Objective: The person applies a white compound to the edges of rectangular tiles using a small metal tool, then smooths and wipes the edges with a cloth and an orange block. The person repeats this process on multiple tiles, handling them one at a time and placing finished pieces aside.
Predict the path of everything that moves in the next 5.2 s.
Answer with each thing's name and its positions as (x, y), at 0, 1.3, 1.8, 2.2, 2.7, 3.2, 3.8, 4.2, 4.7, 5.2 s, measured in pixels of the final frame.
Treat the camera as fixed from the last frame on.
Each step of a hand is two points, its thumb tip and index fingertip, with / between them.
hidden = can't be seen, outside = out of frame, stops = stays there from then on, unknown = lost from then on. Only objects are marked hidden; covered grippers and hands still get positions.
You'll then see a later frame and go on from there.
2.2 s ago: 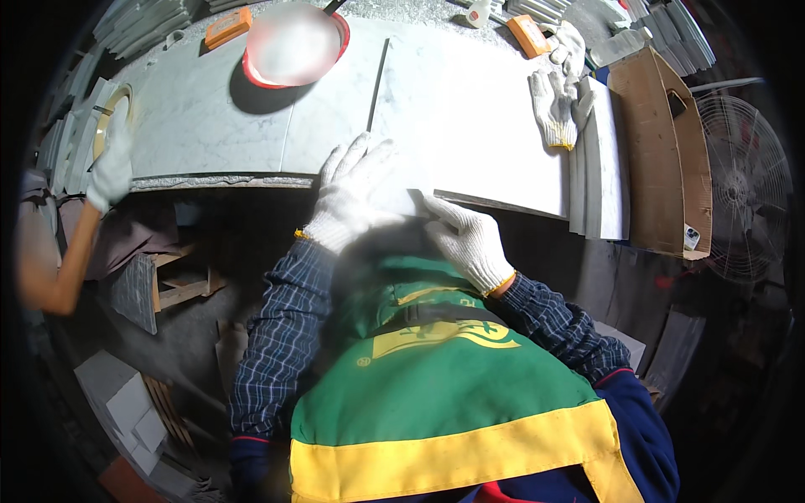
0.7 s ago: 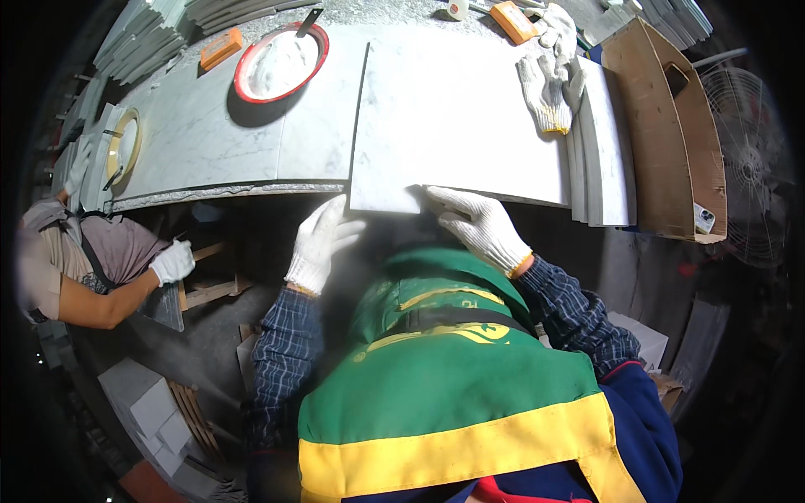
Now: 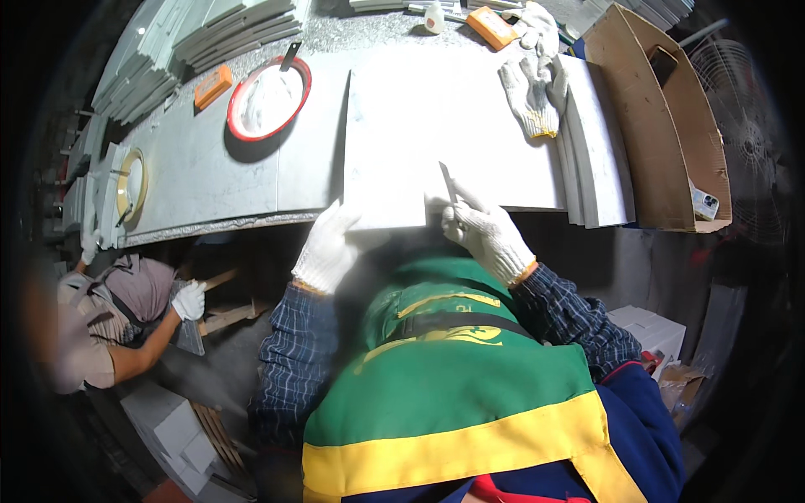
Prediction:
rectangular white marble tile: (387, 151) (360, 115) (340, 98) (288, 96) (253, 146) (246, 179) (249, 186) (249, 196) (255, 205) (251, 209)
flat metal scraper blade: (448, 184) hidden hidden (413, 135) (364, 135) (318, 87) (300, 232) (290, 154) (302, 168) (390, 55)
left hand: (353, 205)/(368, 191) (347, 137)/(372, 142) (331, 106)/(347, 99) (270, 117)/(311, 107) (249, 178)/(264, 153) (238, 216)/(253, 195) (245, 237)/(257, 214) (242, 243)/(255, 222) (248, 247)/(261, 227) (241, 246)/(252, 226)
right hand: (454, 208)/(444, 182) (422, 230)/(408, 207) (477, 184)/(485, 166) (422, 165)/(410, 148) (369, 159)/(361, 155) (339, 164)/(335, 154) (341, 206)/(322, 209) (340, 206)/(316, 206) (344, 179)/(329, 169) (394, 107)/(397, 79)

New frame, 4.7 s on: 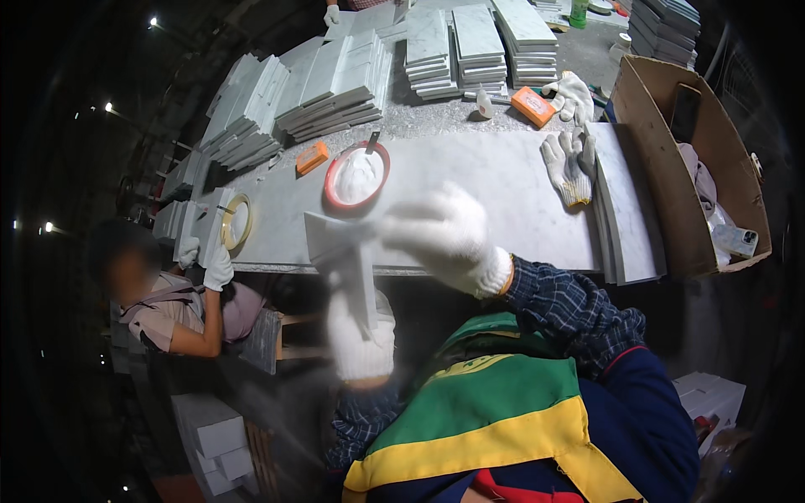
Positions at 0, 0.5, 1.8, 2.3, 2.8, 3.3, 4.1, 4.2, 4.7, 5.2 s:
rectangular white marble tile: (342, 255) (338, 258) (343, 262) (345, 259) (381, 260) (411, 255) (413, 255) (413, 255) (405, 254) (404, 270)
flat metal scraper blade: (362, 231) (424, 158) (385, 167) stops
orange sanding block: (532, 107) (532, 107) (532, 107) (532, 107) (532, 107) (532, 107) (532, 107) (532, 107) (528, 87) (471, 331)
left hand: (332, 283)/(343, 270) (327, 280)/(337, 268) (337, 278)/(340, 269) (341, 277)/(343, 267) (387, 275)/(384, 264) (428, 280)/(423, 272) (422, 315)/(419, 305) (427, 310)/(428, 287) (446, 295)/(460, 249) (435, 303)/(456, 258)
right hand: (395, 241)/(382, 234) (437, 192)/(437, 172) (394, 259)/(391, 219) (385, 263)/(384, 246) (431, 272)/(435, 249) (475, 285)/(484, 265) (527, 201)/(532, 180) (532, 164)/(536, 142) (541, 103)/(550, 91) (469, 340)/(498, 323)

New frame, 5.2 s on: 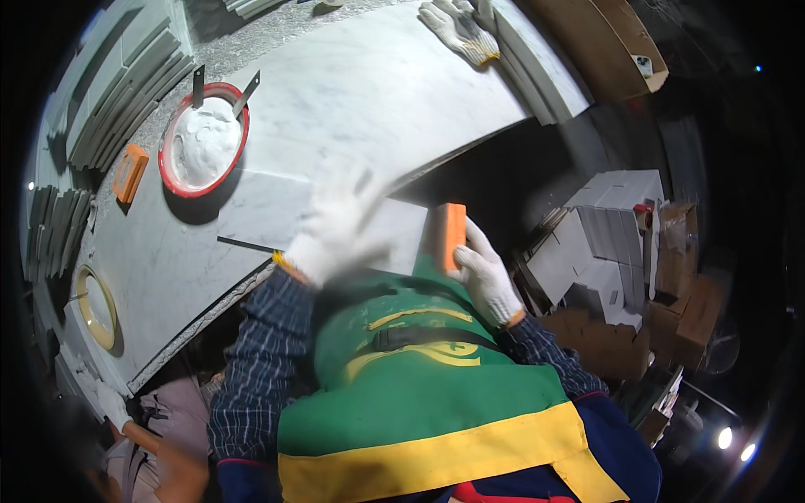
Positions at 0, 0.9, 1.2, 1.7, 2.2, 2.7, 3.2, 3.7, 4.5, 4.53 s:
orange sanding block: (452, 236) (438, 213) (437, 211) (435, 225) (430, 260) (424, 231) (457, 206) (438, 191) (437, 191) (428, 191)
left hand: (386, 234)/(379, 171) (370, 175)/(362, 141) (371, 177)/(363, 141) (370, 174)/(363, 143) (370, 181)/(364, 142) (370, 181)/(361, 140) (365, 182)/(363, 143) stops
right hand: (456, 246)/(456, 213) (434, 230)/(441, 193) (432, 231)/(440, 194) (427, 229)/(436, 194) (443, 263)/(444, 245) (436, 236)/(432, 220) (469, 229)/(458, 187) (450, 208)/(433, 176) (453, 204)/(437, 176) (444, 206)/(427, 178)

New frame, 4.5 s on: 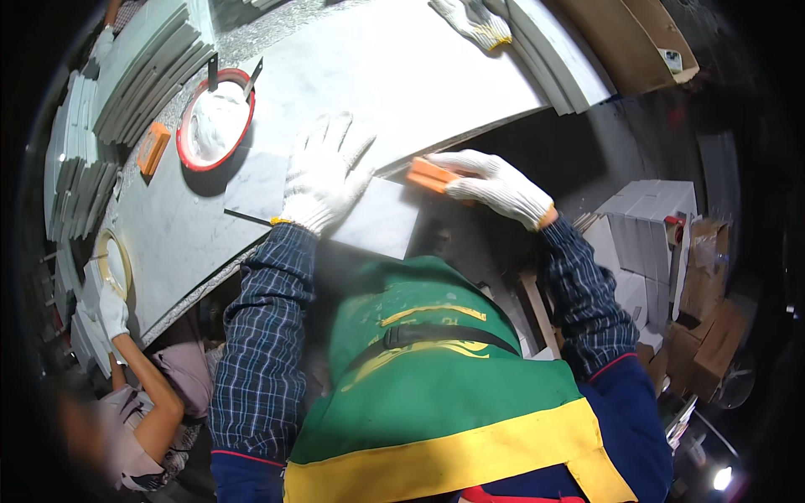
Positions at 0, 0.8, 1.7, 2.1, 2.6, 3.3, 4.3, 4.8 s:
rectangular white marble tile: (323, 204) (327, 202) (323, 198) (319, 207) (275, 217) (227, 311) (250, 244) (244, 227)
orange sanding block: (434, 177) (420, 87) stops
left hand: (370, 168)/(370, 130) (355, 163)/(355, 129) (285, 251)/(274, 229) (289, 264)/(254, 230) (244, 222)/(235, 171) (242, 312)/(239, 274) (241, 239)/(237, 230) (233, 221)/(236, 218)
right hand: (449, 194)/(436, 165) (437, 151)/(446, 116) (414, 209)/(402, 202) (384, 244)/(376, 215) (345, 248)/(344, 224) (256, 304)/(237, 288) (286, 87)/(287, 69) (260, 80)/(268, 73)

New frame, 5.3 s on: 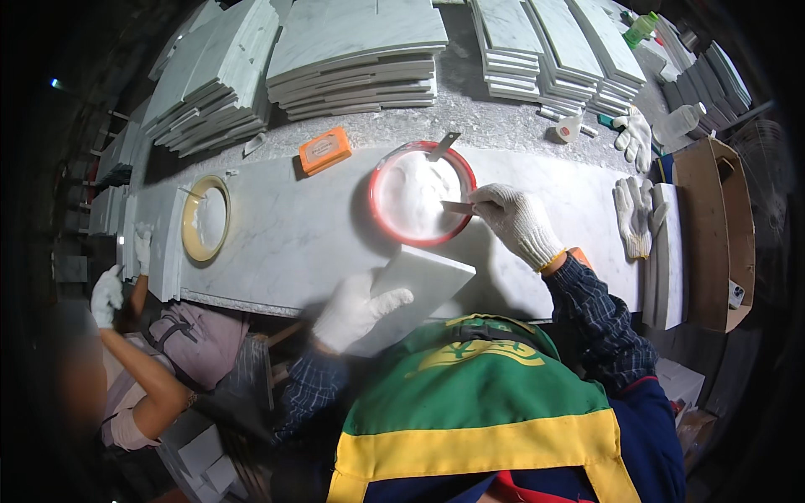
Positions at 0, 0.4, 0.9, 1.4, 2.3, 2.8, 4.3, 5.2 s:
rectangular white marble tile: (409, 297) (406, 287) (414, 269) (415, 268) (415, 268) (410, 270) (421, 265) (421, 269)
flat metal scraper blade: (460, 207) (464, 195) (450, 198) (447, 198) (445, 201) (455, 214) (466, 208) (466, 208)
small white glue bottle: (569, 128) (569, 128) (569, 128) (569, 128) (569, 128) (569, 128) (474, 213) (470, 212)
left hand: (409, 294)/(404, 280) (409, 275)/(404, 264) (416, 252)/(413, 238) (416, 256)/(414, 247) (416, 256)/(414, 242) (412, 258)/(408, 253) (421, 255)/(408, 247) (417, 260)/(402, 259)
right hand: (482, 207)/(475, 200) (490, 196)/(484, 191) (475, 199)/(473, 189) (471, 206)/(467, 190) (473, 210)/(469, 193) (475, 209)/(467, 203) (479, 234)/(468, 209) (476, 231)/(462, 208)

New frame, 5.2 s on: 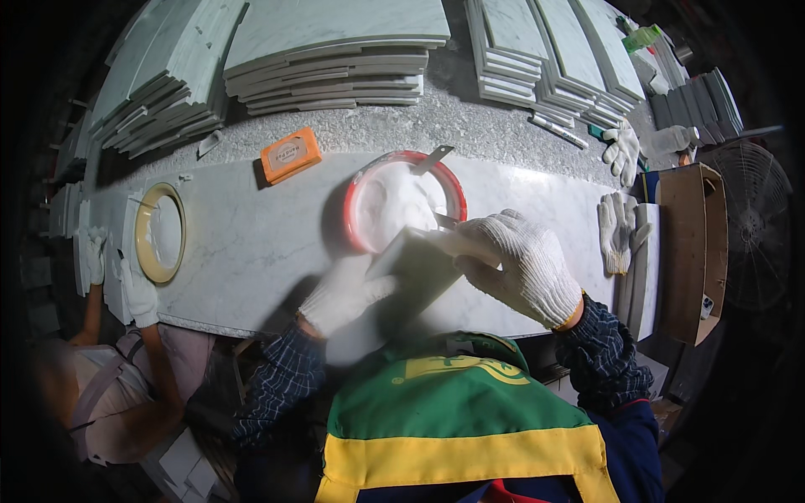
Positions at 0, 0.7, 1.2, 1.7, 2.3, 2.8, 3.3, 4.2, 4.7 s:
rectangular white marble tile: (400, 289) (401, 288) (401, 288) (401, 287) (401, 288) (387, 295) (377, 311) (388, 291) (388, 285)
small white glue bottle: (465, 245) (466, 245) (466, 243) (462, 238) (470, 240) (539, 139) (539, 147) stops
left hand: (396, 281)/(378, 276) (394, 282)/(381, 279) (396, 281)/(380, 276) (395, 282)/(379, 276) (398, 281)/(385, 270) (379, 284)/(380, 267) (358, 293)/(381, 298) (387, 276)/(386, 262) (391, 270)/(385, 253)
right hand: (468, 263)/(455, 239) (468, 262)/(458, 237) (467, 260)/(457, 236) (469, 255)/(452, 238) (472, 262)/(460, 231) (532, 151)/(544, 137) (532, 170)/(543, 146) (471, 219)/(463, 205) (471, 231)/(461, 207)

